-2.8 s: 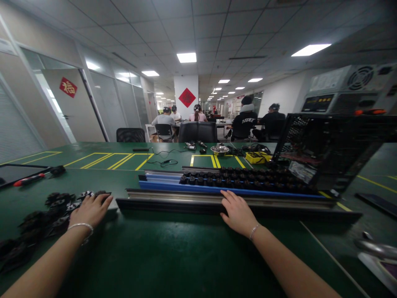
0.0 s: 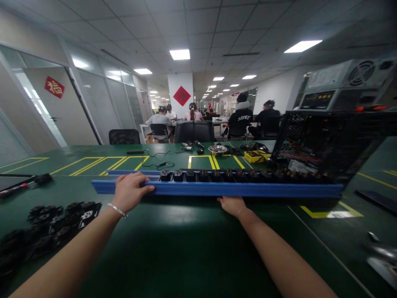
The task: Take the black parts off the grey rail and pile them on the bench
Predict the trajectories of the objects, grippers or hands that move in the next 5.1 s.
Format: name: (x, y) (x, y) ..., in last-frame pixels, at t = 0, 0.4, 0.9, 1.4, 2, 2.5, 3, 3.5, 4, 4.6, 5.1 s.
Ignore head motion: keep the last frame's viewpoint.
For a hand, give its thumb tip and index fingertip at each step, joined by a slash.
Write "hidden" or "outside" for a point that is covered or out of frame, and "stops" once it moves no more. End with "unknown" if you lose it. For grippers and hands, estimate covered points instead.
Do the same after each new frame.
blue rail: (214, 189) (227, 201) (236, 216) (238, 216) (242, 216) stops
grey metal rail: (220, 196) (224, 188) stops
black part with shiny top: (166, 175) (177, 187) (181, 201) (186, 201) (186, 201) (185, 201) (181, 200) (178, 201) (179, 198) (179, 198) (175, 199)
black part: (179, 175) (190, 187) (194, 201) (198, 202) stops
left hand: (152, 184)/(149, 185) (165, 196)/(161, 198) (169, 211)/(166, 212) (175, 212)/(172, 212) (191, 215)/(191, 197) (192, 218)/(192, 200) (187, 217)/(188, 201) (184, 216)/(185, 202) (183, 213)/(186, 199) (183, 214)/(185, 198) (184, 214)/(182, 200)
right hand: (219, 197)/(215, 191) (218, 228)/(212, 215) (228, 218)/(228, 197) (228, 217)/(228, 198) (224, 219)/(216, 204) (226, 219)/(216, 207) (227, 221)/(216, 207) (230, 217)/(216, 207) stops

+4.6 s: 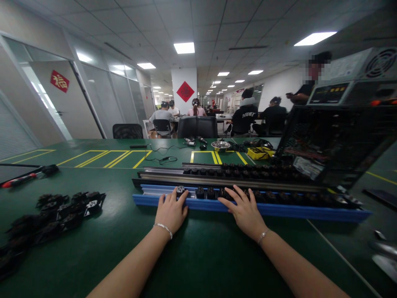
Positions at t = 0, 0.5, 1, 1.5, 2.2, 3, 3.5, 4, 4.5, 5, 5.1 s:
black part with shiny top: (181, 190) (177, 192) (174, 192) (171, 192) (167, 192) (164, 191) (161, 191) (158, 190) (155, 190) (151, 190) (150, 191)
left hand: (185, 206)/(188, 191) (186, 206)/(184, 192) (185, 205)/(181, 192) (182, 203)/(178, 191) (176, 198)/(174, 190) (173, 196)/(171, 190) (169, 195)/(169, 190) (166, 194)/(165, 190) (163, 193)/(163, 191) (158, 192)/(159, 192) (157, 192)/(158, 192)

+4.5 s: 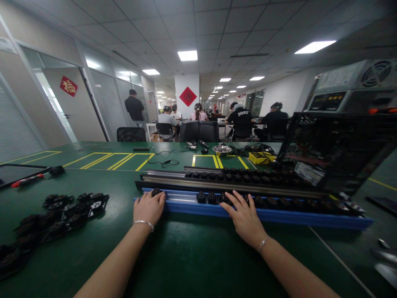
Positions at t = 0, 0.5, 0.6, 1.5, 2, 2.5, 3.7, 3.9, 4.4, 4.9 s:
black part with shiny top: (156, 193) (152, 193) (152, 193) (146, 192) (145, 192) (142, 192) (134, 192) (123, 197) (113, 200) hidden
left hand: (164, 195)/(165, 194) (159, 195)/(161, 195) (158, 194)/(160, 194) (153, 194)/(153, 194) (152, 194)/(153, 193) (149, 192)/(150, 193) (138, 191)/(141, 190) (130, 193)/(133, 195) (120, 197)/(119, 201) unknown

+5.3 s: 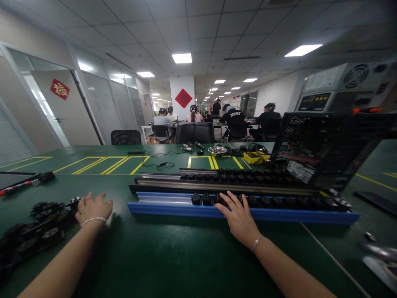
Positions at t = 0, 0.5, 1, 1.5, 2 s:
left hand: (112, 197)/(106, 195) (192, 203)/(190, 191) (198, 201)/(195, 194) (196, 201)/(193, 194) (194, 201)/(192, 193)

